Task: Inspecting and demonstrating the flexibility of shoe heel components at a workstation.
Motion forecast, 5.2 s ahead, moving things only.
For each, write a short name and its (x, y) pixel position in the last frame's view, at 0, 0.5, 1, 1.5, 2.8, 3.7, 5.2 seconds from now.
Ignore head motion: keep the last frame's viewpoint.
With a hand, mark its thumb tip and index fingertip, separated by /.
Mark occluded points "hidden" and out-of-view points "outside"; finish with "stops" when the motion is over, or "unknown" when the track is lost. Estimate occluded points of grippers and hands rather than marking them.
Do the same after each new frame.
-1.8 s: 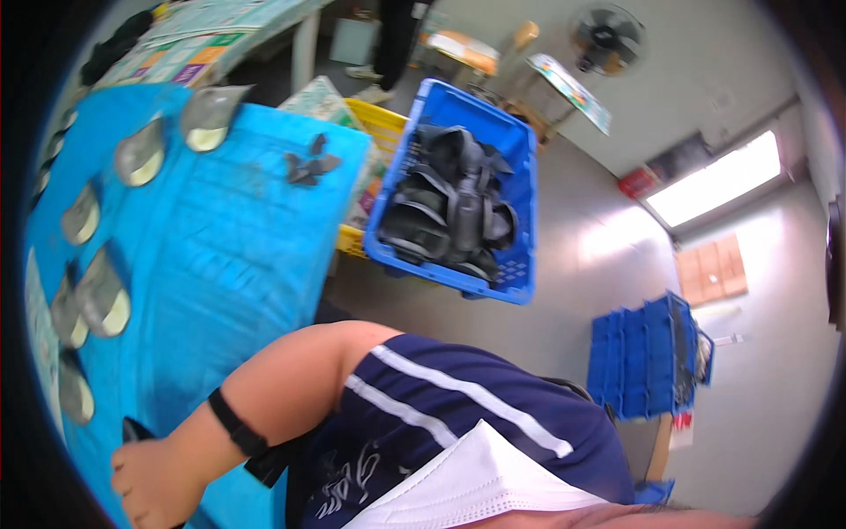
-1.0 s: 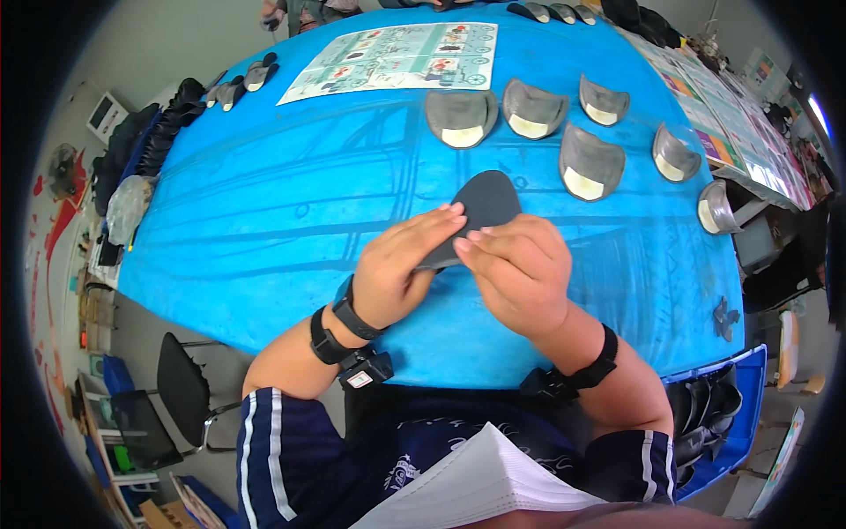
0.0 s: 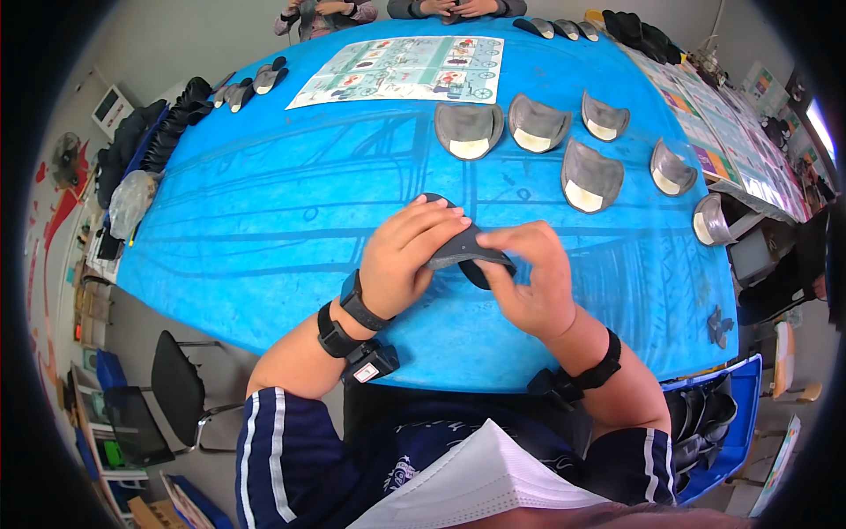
black shoe heel piece with grey edge: (461, 249) (458, 260) (460, 257) (458, 261) (473, 230) (484, 230) (465, 271)
left hand: (432, 245)/(461, 217) (431, 242)/(457, 224) (426, 237)/(446, 219) (427, 243)/(445, 218) (419, 246)/(443, 221) (440, 261)/(463, 230) (420, 232)/(436, 213)
right hand: (471, 260)/(483, 250) (486, 259)/(483, 253) (503, 251)/(492, 248) (493, 265)/(487, 254) (557, 297)/(673, 295) (481, 262)/(477, 256) (507, 257)/(509, 253)

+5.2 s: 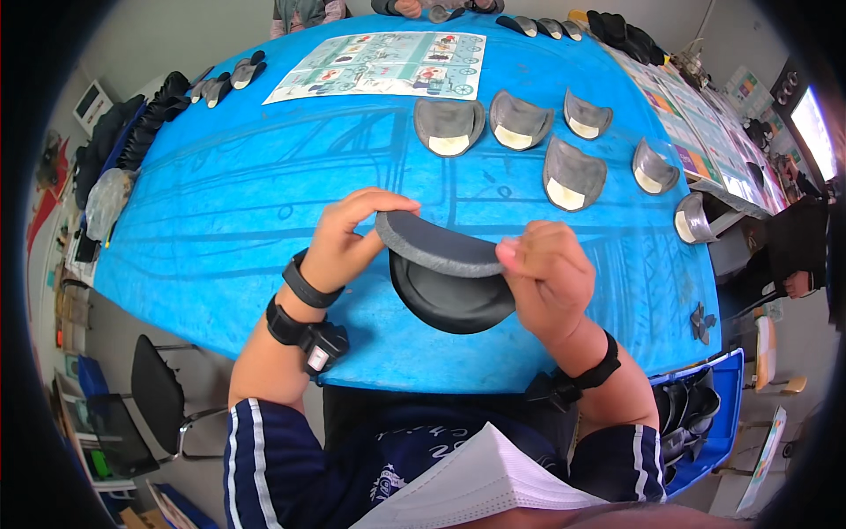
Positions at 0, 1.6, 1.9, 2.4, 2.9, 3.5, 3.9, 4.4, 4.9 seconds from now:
black shoe heel piece with grey edge: (448, 270) (442, 255) (440, 239) (443, 247) (449, 248) (441, 208) (443, 210) (451, 193) (466, 219)
left hand: (400, 230)/(417, 209) (374, 268)/(347, 269) (362, 174)/(322, 121) (393, 222)/(375, 176) (425, 238)/(421, 230) (420, 198)/(416, 197) (421, 223)/(413, 183) (401, 220)/(403, 181) (412, 220)/(416, 216)
right hand: (492, 255)/(495, 251) (474, 232)/(470, 221) (471, 218)/(467, 207) (482, 208)/(465, 213) (466, 244)/(479, 207) (496, 208)/(522, 172) (477, 219)/(495, 180) (500, 237)/(587, 193) (510, 194)/(502, 187)

